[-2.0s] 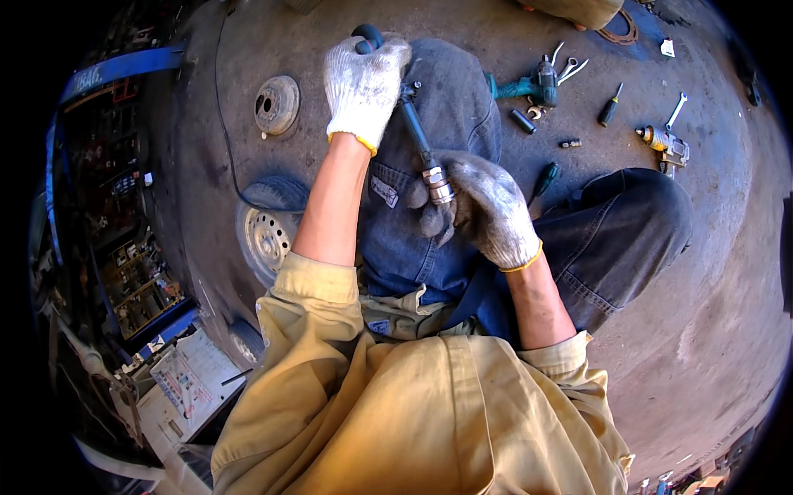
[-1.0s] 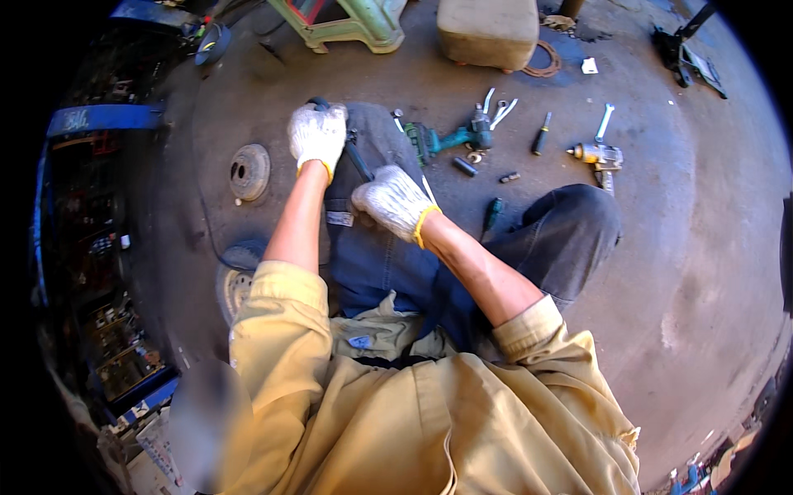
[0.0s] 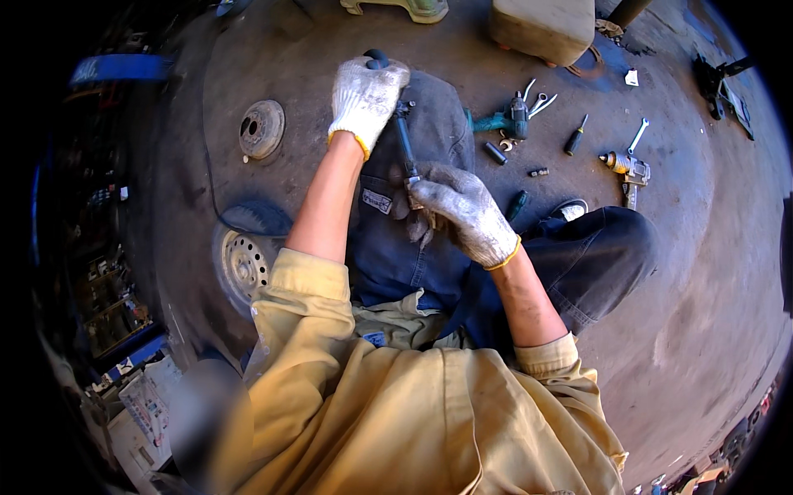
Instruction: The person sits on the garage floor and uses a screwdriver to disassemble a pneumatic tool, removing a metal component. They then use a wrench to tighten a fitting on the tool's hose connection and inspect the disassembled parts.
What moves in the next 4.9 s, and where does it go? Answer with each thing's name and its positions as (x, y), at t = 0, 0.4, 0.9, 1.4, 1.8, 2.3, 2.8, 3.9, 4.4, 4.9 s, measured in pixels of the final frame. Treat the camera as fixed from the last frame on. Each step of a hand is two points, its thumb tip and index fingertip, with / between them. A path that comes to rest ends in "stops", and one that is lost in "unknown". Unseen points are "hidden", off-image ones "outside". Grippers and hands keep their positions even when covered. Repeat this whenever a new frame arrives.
dark rubber air hose: (401, 121) (365, 127) (422, 123) (472, 122) (497, 135) (441, 168) (430, 163) (432, 165) (358, 174) (360, 180)
metal quick-connect hose coupler: (415, 192) (366, 206) hidden hidden hidden (443, 226) (429, 246) (432, 239) (383, 230) (391, 230)
left hand: (401, 69)/(390, 83) (372, 76)/(373, 85) (442, 64)/(438, 70) (467, 77)/(445, 82) (480, 93)/(463, 98) (457, 110)/(450, 107) (463, 96)/(466, 93) (460, 100)/(464, 95) (368, 105)/(369, 100) (365, 112)/(361, 106)
right hand: (419, 186)/(405, 190) (364, 175)/(346, 186) (364, 160)/(351, 158) (476, 188)/(474, 190) (515, 170)/(523, 167) (482, 189)/(482, 170) (464, 158)/(448, 143) (476, 149)/(461, 147) (486, 194)/(484, 198) (514, 180)/(515, 181)

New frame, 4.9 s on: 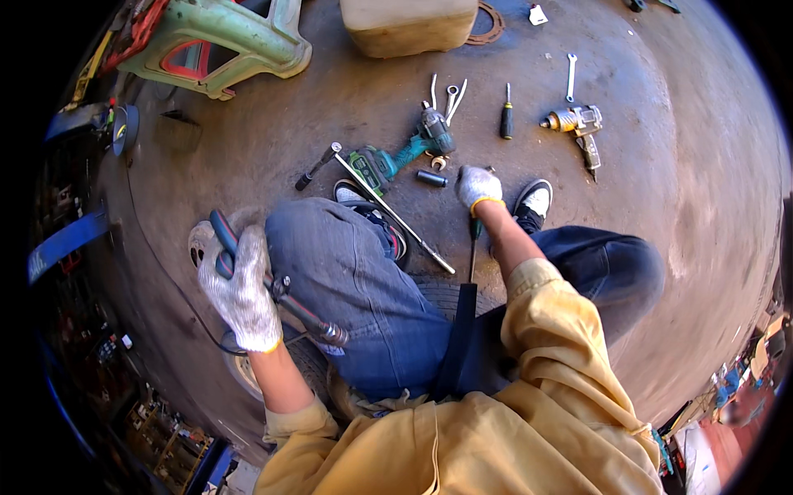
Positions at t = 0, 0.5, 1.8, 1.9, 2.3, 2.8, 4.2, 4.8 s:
dark rubber air hose: (283, 297) (282, 311) (303, 213) (311, 200) (303, 207) (286, 243) (284, 259) (292, 266)
metal quick-connect hose coupler: (335, 334) (331, 319) (341, 280) (345, 270) (355, 270) (358, 272) (365, 277) (371, 287)
long metal wheel-weight pliers: (444, 104) (434, 89) (472, 291) (454, 303) (408, 361) (382, 362) (398, 366) (401, 366)
left hand: (251, 228)/(249, 213) (239, 266)/(237, 255) (286, 135)/(289, 124) (298, 128)/(301, 118) (272, 145)/(276, 133) (232, 197)/(232, 174) (220, 221)/(221, 177) (225, 223)/(224, 173)
right hand: (461, 179)/(463, 178) (445, 114)/(436, 108) (457, 328)/(457, 312) (449, 335)/(440, 312) (440, 398)/(397, 341) (386, 415)/(361, 349) (402, 397)/(378, 372) (391, 396)/(376, 375)

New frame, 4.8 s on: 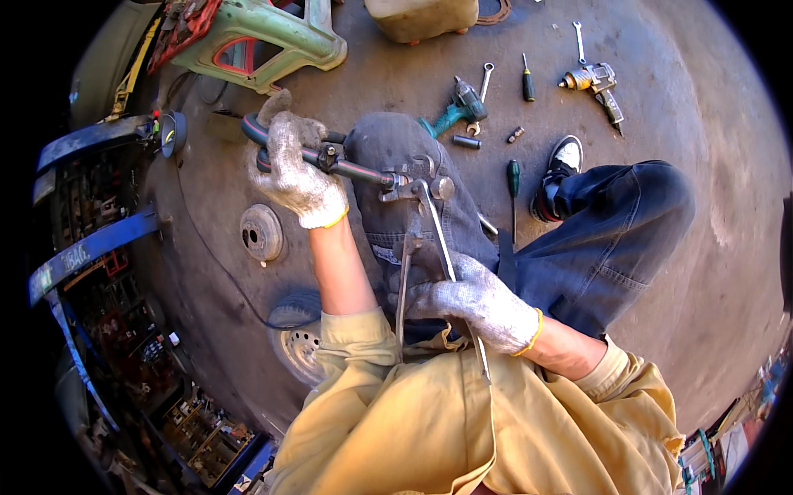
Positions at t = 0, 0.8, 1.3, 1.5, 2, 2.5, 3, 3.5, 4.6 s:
dark rubber air hose: (335, 163) (328, 134) (347, 95) (352, 89) (357, 85) (356, 93) (335, 152) (352, 165) (358, 144)
metal quick-connect hose coupler: (404, 183) (409, 151) (423, 102) (416, 104) (410, 91) (430, 84) (397, 172) (405, 180) hidden
long metal wheel-weight pliers: (429, 235) (425, 217) (421, 180) (417, 181) (415, 167) (453, 146) (501, 152) (488, 109) (440, 63)
left hand: (284, 117)/(284, 93) (286, 90)/(286, 80) (319, 57)/(316, 62) (317, 56)/(319, 64) (326, 50)/(325, 61) (321, 58)/(322, 68) (301, 108)/(301, 101) (314, 120)/(310, 114) (318, 99)/(318, 90)
right hand: (423, 295)/(410, 278) (405, 273)/(398, 233) (411, 225)/(419, 202) (412, 220)/(420, 195) (443, 202)/(452, 172) (465, 178)/(459, 145) (499, 157)/(487, 152) (486, 101)/(483, 99) (407, 184)/(409, 155)

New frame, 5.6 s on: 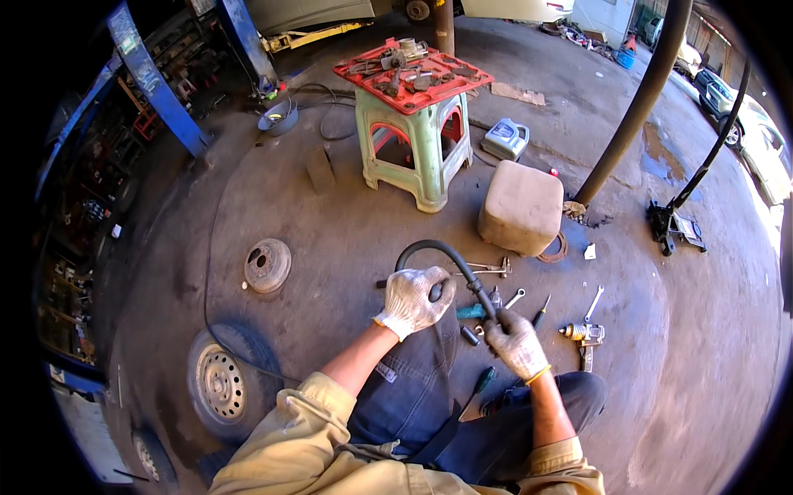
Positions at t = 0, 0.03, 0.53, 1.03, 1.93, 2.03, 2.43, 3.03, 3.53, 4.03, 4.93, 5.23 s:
dark rubber air hose: (468, 275) (466, 278) (473, 276) (548, 269) (550, 378) (552, 376) (467, 349) (470, 344) (473, 338) (472, 342) stops
left hand: (453, 284)/(446, 281) (451, 284)/(444, 281) (456, 290)/(452, 287) (518, 300)/(515, 295) (540, 374)/(538, 374) (542, 369)/(540, 369) (511, 392)/(510, 393) (512, 401)/(510, 402) (515, 398)/(510, 396) (510, 402)/(508, 398) stops
right hand: (486, 325)/(488, 329) (482, 326)/(483, 330) (480, 314)/(473, 312) (567, 301)/(569, 300) (555, 399)/(555, 403) (555, 395)/(555, 399) (527, 423)/(526, 427) (525, 409)/(522, 414) (527, 406)/(527, 407) (530, 407)/(532, 405) (523, 417)/(523, 421) (529, 404)/(529, 410)

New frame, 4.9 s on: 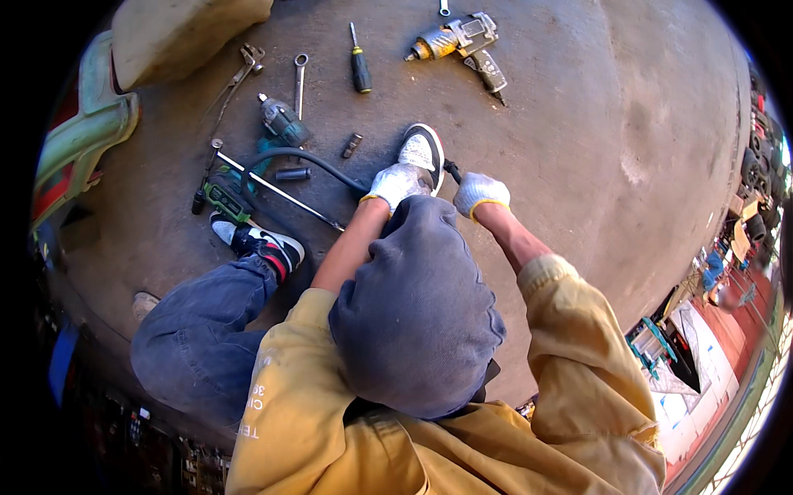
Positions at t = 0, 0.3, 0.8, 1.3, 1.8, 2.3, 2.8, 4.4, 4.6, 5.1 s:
dark rubber air hose: (322, 163) (324, 164) (321, 165) (322, 163) (323, 163) (320, 164) (323, 166) (322, 166) (336, 197) (334, 153)
left hand: (426, 191)/(419, 184) (428, 189)/(424, 183) (436, 194)/(434, 190) (439, 196)/(436, 191) (434, 188)/(433, 183) (419, 182)/(421, 177) (424, 183)/(421, 178) (429, 195)/(425, 190) (432, 207)/(429, 202) (447, 137)/(446, 132)
right hand: (461, 193)/(466, 191) (458, 169)/(464, 172) (477, 153)/(478, 145) (473, 161)/(476, 156) (452, 176)/(452, 183) (455, 173)/(455, 175) (455, 184)/(462, 185) (474, 209)/(461, 209) (536, 294)/(525, 292) (535, 240)/(526, 232)

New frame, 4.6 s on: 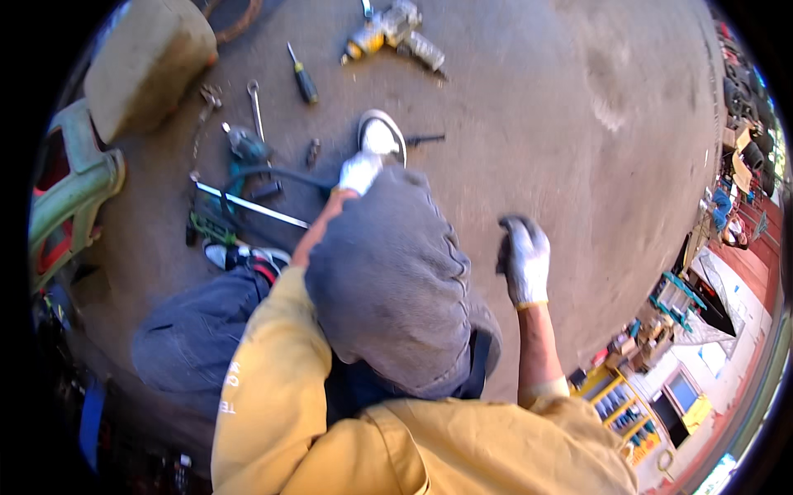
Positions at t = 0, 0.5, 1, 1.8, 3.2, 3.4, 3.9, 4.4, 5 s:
dark rubber air hose: (295, 176) (268, 132) (207, 76) (62, 220) (107, 249) (111, 252) (76, 166) (116, 246) (53, 243)
metal quick-connect hose coupler: hidden hidden (409, 61) (303, 45) (89, 172) (84, 179) (93, 194) (98, 171) (315, 68)
left hand: (391, 158)/(389, 155) (370, 80)/(370, 77) (102, 155)/(131, 123) unknown
right hand: (513, 216)/(501, 216) (497, 158)/(487, 153) (407, 55)/(403, 57) (302, 9)/outside unknown

